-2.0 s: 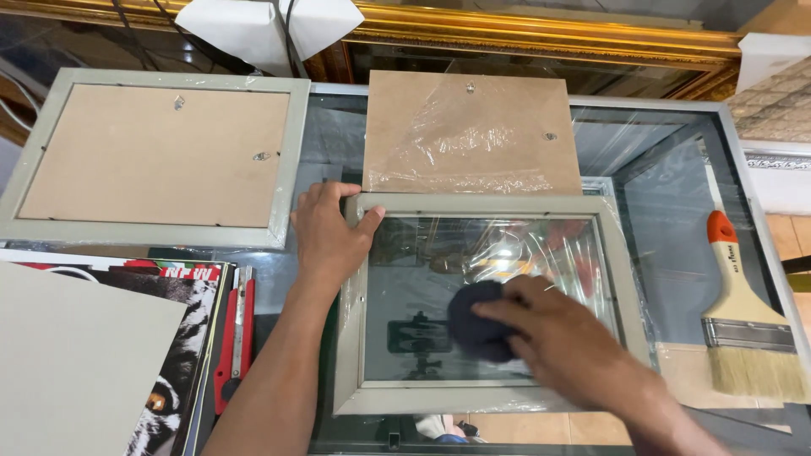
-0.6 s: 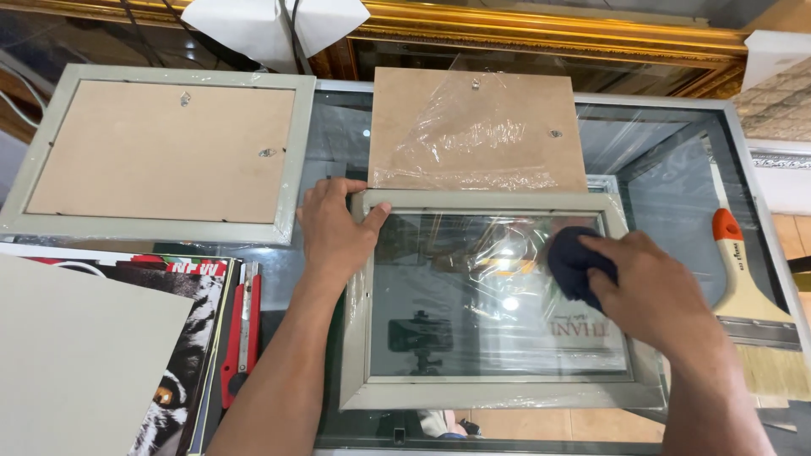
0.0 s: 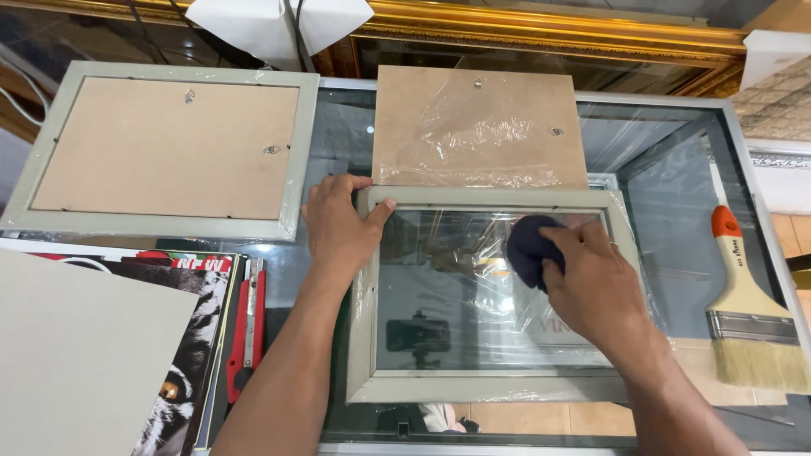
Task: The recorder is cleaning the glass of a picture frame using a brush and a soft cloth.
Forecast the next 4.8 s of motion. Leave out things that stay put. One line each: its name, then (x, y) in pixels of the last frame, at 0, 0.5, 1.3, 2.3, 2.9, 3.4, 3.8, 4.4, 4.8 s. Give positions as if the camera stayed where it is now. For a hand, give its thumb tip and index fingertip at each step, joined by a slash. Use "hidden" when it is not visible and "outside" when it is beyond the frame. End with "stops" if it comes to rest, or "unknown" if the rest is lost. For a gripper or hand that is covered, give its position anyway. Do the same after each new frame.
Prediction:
dark navy cloth: (539, 252) (495, 246) (459, 318) (543, 262) (570, 264) (590, 266) (480, 316) (485, 314) (461, 302)
right hand: (546, 269)/(541, 233) (524, 263)/(499, 231) (484, 343)/(454, 315) (554, 283)/(548, 243) (573, 278)/(567, 245) (604, 271)/(595, 246) (506, 336)/(475, 305) (506, 327)/(482, 300) (467, 349)/(454, 293)

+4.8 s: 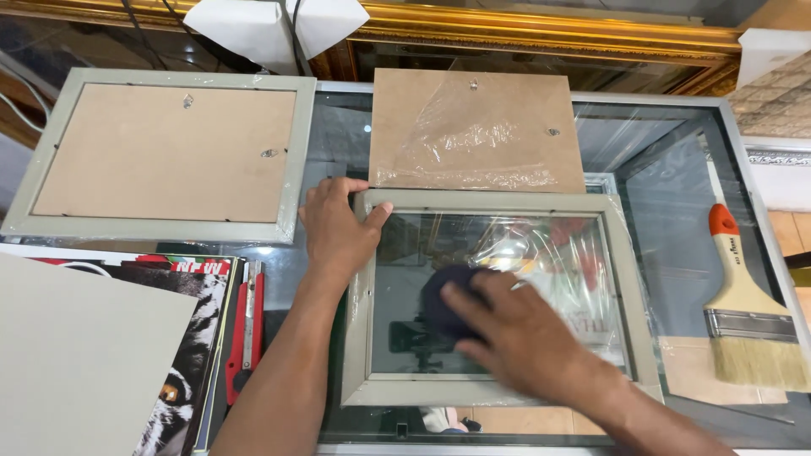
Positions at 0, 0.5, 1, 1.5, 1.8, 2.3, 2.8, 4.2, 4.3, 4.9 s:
dark navy cloth: (457, 303) (489, 261) (576, 257) (476, 306) (562, 265) (540, 276) (474, 315) (557, 269) (574, 263) (581, 263)
right hand: (463, 350)/(450, 294) (482, 305)/(485, 242) (597, 259)/(595, 237) (504, 315)/(477, 289) (582, 273)/(587, 246) (553, 288)/(547, 260) (502, 328)/(473, 304) (557, 278)/(558, 252) (579, 272)/(580, 243) (588, 271)/(587, 244)

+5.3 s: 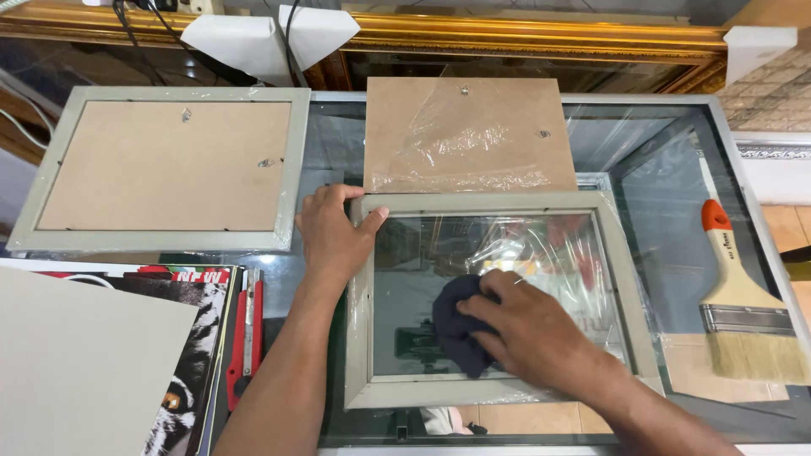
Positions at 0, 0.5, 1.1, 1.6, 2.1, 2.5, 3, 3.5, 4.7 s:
dark navy cloth: (466, 323) (440, 307) (401, 325) (442, 352) (426, 277) (524, 249) (459, 321) (477, 303) (560, 253)
left hand: (382, 212)/(360, 197) (385, 213)/(362, 197) (371, 200)/(366, 200) (367, 204)/(363, 194) (376, 205)/(364, 198) (380, 207)/(360, 198) stops
right hand: (481, 337)/(471, 315) (451, 348)/(429, 298) (399, 342)/(400, 310) (456, 371)/(439, 346) (416, 298)/(429, 260) (521, 257)/(530, 238) (482, 344)/(454, 314) (491, 326)/(471, 293) (566, 271)/(563, 241)

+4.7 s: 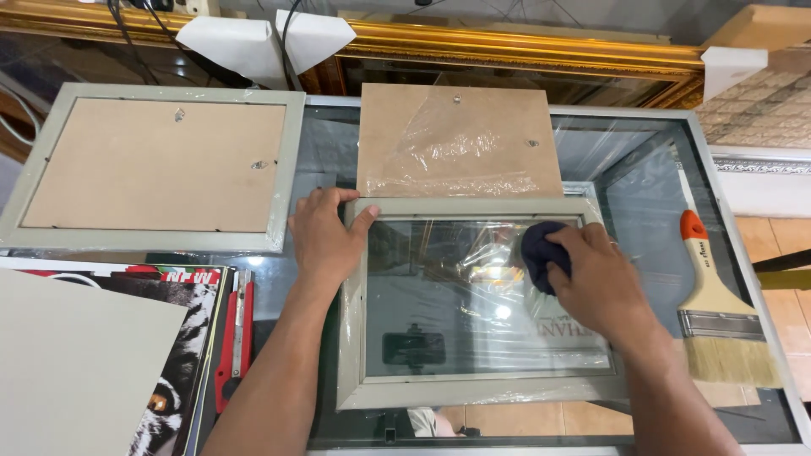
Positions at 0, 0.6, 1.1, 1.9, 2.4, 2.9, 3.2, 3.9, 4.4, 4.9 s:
dark navy cloth: (547, 256) (548, 257) (505, 282) (389, 277) (578, 304) (416, 258) (565, 254) (399, 349) (528, 252) (534, 260)
right hand: (552, 273)/(550, 244) (559, 275)/(547, 249) (523, 302)/(501, 277) (408, 293)/(394, 273) (585, 325)/(588, 293) (420, 270)/(429, 249) (564, 267)/(583, 245) (423, 370)/(393, 344) (529, 272)/(543, 243) (540, 275)/(548, 252)

